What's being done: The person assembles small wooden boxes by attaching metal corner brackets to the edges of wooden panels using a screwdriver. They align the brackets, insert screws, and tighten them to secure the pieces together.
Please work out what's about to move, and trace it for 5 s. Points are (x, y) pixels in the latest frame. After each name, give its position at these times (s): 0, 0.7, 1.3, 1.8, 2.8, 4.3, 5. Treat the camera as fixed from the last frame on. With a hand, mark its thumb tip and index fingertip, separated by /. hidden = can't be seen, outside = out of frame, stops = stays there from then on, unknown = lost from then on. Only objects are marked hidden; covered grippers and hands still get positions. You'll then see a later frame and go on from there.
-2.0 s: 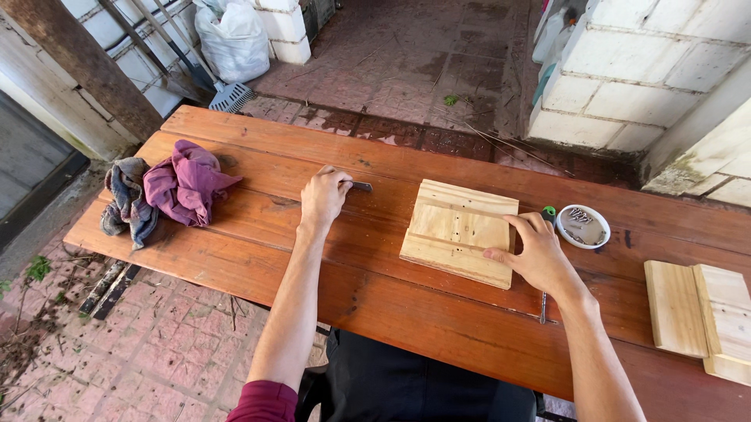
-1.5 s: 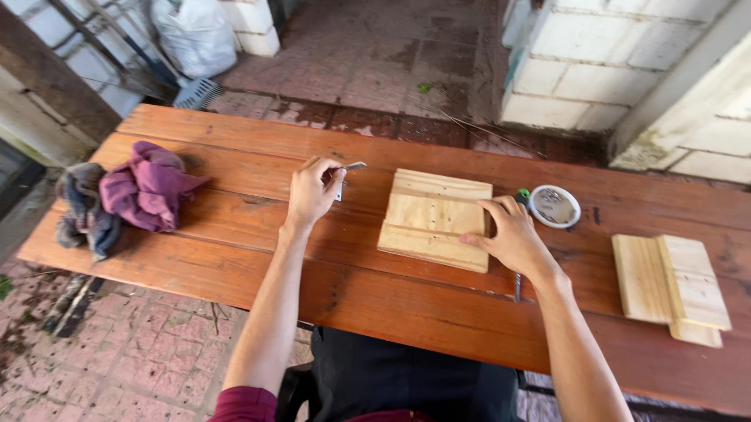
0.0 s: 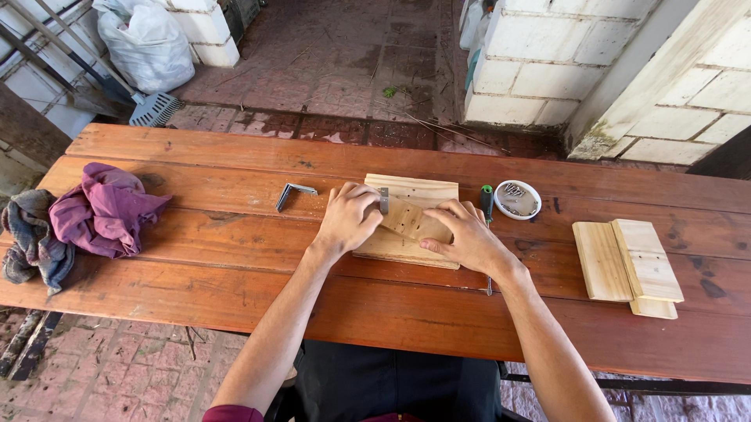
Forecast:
metal corner bracket: (383, 199) (387, 198) (395, 209) (393, 208) (399, 215) stops
left hand: (378, 211)/(379, 205) (389, 210)/(394, 199) (389, 218)/(393, 202) (387, 219)/(393, 201) (393, 221)/(399, 205) (395, 217)/(399, 208) (395, 218)/(387, 215)
right hand: (423, 245)/(423, 214) (417, 277)/(418, 230) (420, 259)/(427, 218) (418, 268)/(424, 223) (410, 251)/(415, 215) stops

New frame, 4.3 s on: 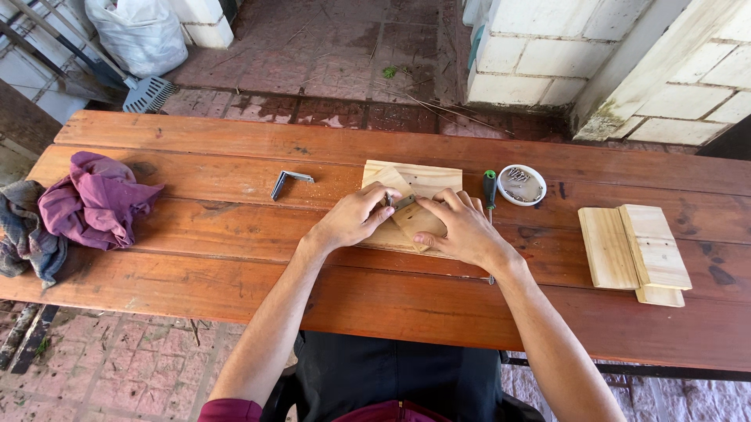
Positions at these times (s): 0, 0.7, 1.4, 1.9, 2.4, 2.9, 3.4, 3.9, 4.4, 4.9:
left hand: (394, 207)/(398, 198) (395, 208)/(387, 205) stops
right hand: (415, 238)/(418, 203) (416, 238)/(418, 204) (419, 234)/(420, 205) (521, 190)/(521, 186) (521, 190)/(521, 188) (525, 200)/(528, 187) (512, 175)/(513, 166) (403, 206)/(406, 190) (400, 211)/(398, 188) (399, 208)/(401, 203)

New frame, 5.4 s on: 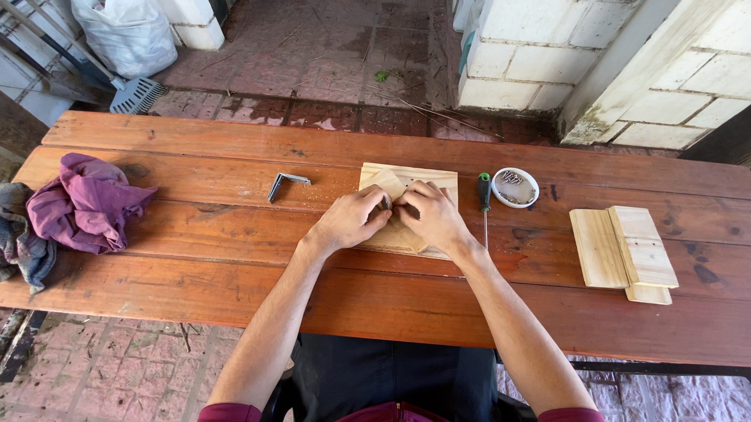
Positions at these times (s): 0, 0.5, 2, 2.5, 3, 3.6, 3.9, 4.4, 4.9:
green and black screwdriver: (485, 212) (485, 212) (485, 212) (485, 212) (484, 215) (414, 134) (412, 145) (402, 148) (400, 158)
right hand: (398, 210)/(402, 205) (397, 210)/(404, 206) (395, 210)/(402, 205) (433, 192)/(437, 180) (475, 205)/(494, 194) (426, 133)/(427, 76) (421, 147)/(427, 88) (408, 133)/(406, 95) (392, 129)/(402, 116)

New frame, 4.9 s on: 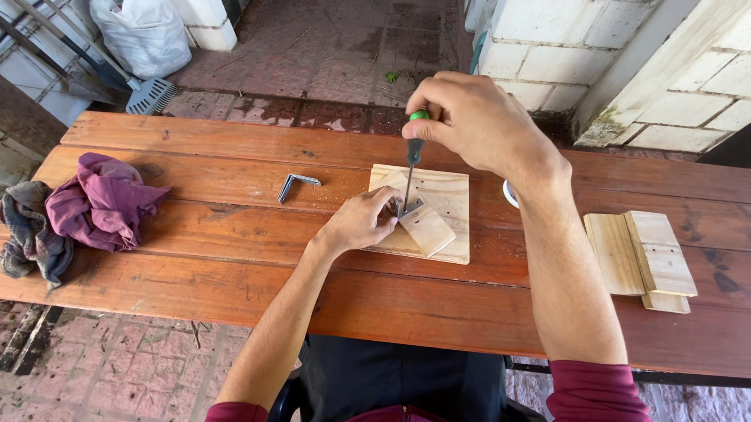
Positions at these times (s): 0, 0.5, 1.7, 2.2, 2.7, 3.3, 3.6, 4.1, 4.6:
green and black screwdriver: (413, 161) (410, 170) (416, 166) (412, 171) (438, 176) (433, 165) (438, 153) (464, 152) (446, 149)
left hand: (392, 220)/(398, 203) (396, 221)/(401, 200) (393, 220)/(395, 213) (393, 221)/(395, 214) (396, 222)/(399, 202) (406, 204)/(405, 188) (404, 200)/(411, 187) (410, 209)/(410, 191) (407, 205)/(408, 197)
right hand: (405, 132)/(416, 119) (399, 133)/(409, 130) (442, 155)/(431, 146) (433, 151)/(420, 142) (427, 162)/(428, 144) (388, 114)/(377, 110) (413, 125)/(402, 98) (392, 111)/(422, 121) (413, 133)/(392, 108)

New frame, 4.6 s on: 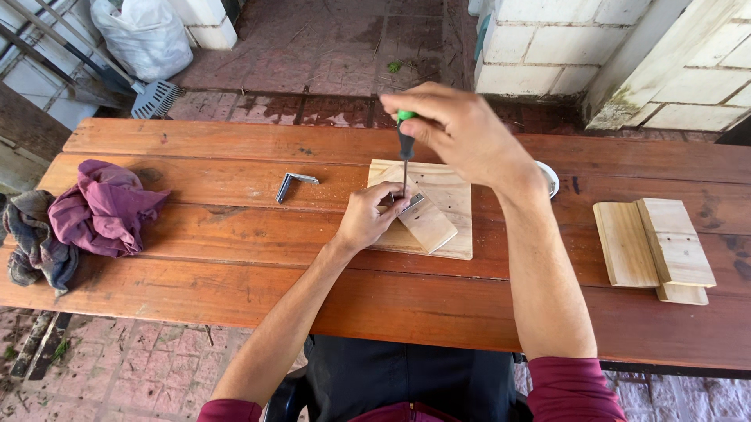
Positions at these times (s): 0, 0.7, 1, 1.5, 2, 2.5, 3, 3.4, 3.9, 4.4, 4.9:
green and black screwdriver: (406, 155) (406, 162) (405, 155) (404, 160) (397, 153) (402, 161) (414, 147) (417, 144) (392, 157) (405, 152) (411, 163)
left hand: (407, 200)/(408, 192) (405, 196)/(418, 186) (405, 196)/(414, 181) (404, 200)/(411, 175) (400, 197)/(409, 174) (400, 197)/(413, 182) (401, 198)/(413, 188) (410, 205)/(413, 185) (405, 198)/(405, 188) (403, 193)/(411, 195) (395, 221)/(403, 198)
right hand: (405, 128)/(381, 102) (387, 126)/(373, 115) (409, 120)/(378, 77) (394, 143)/(384, 117) (382, 142)/(372, 95) (375, 134)/(400, 122) (421, 112)/(402, 65) (403, 115)/(407, 84) (371, 135)/(361, 107) (395, 125)/(385, 95) (420, 161)/(414, 158)

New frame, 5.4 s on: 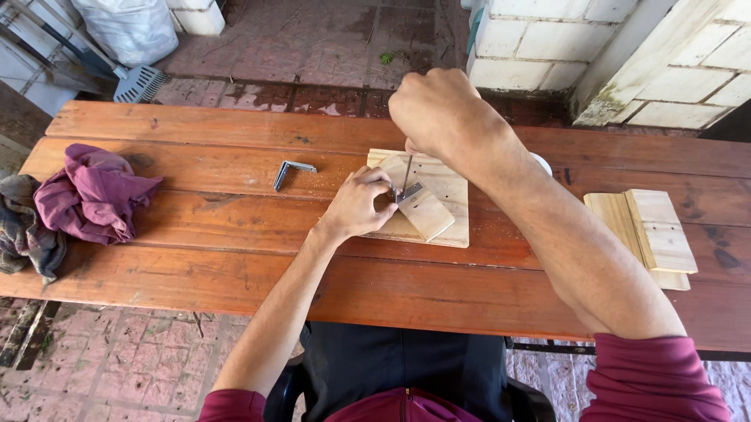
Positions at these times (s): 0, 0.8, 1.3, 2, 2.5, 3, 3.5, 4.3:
green and black screwdriver: (410, 161) (415, 161) (403, 175) (419, 167) (498, 170) (493, 204) stops
right hand: (414, 143)/(425, 125) (422, 165)/(443, 129) (398, 130)/(399, 138) (429, 159)/(446, 145) (502, 190)/(516, 197) (534, 158)/(533, 155) (524, 168)/(521, 166) (440, 166)/(444, 162)

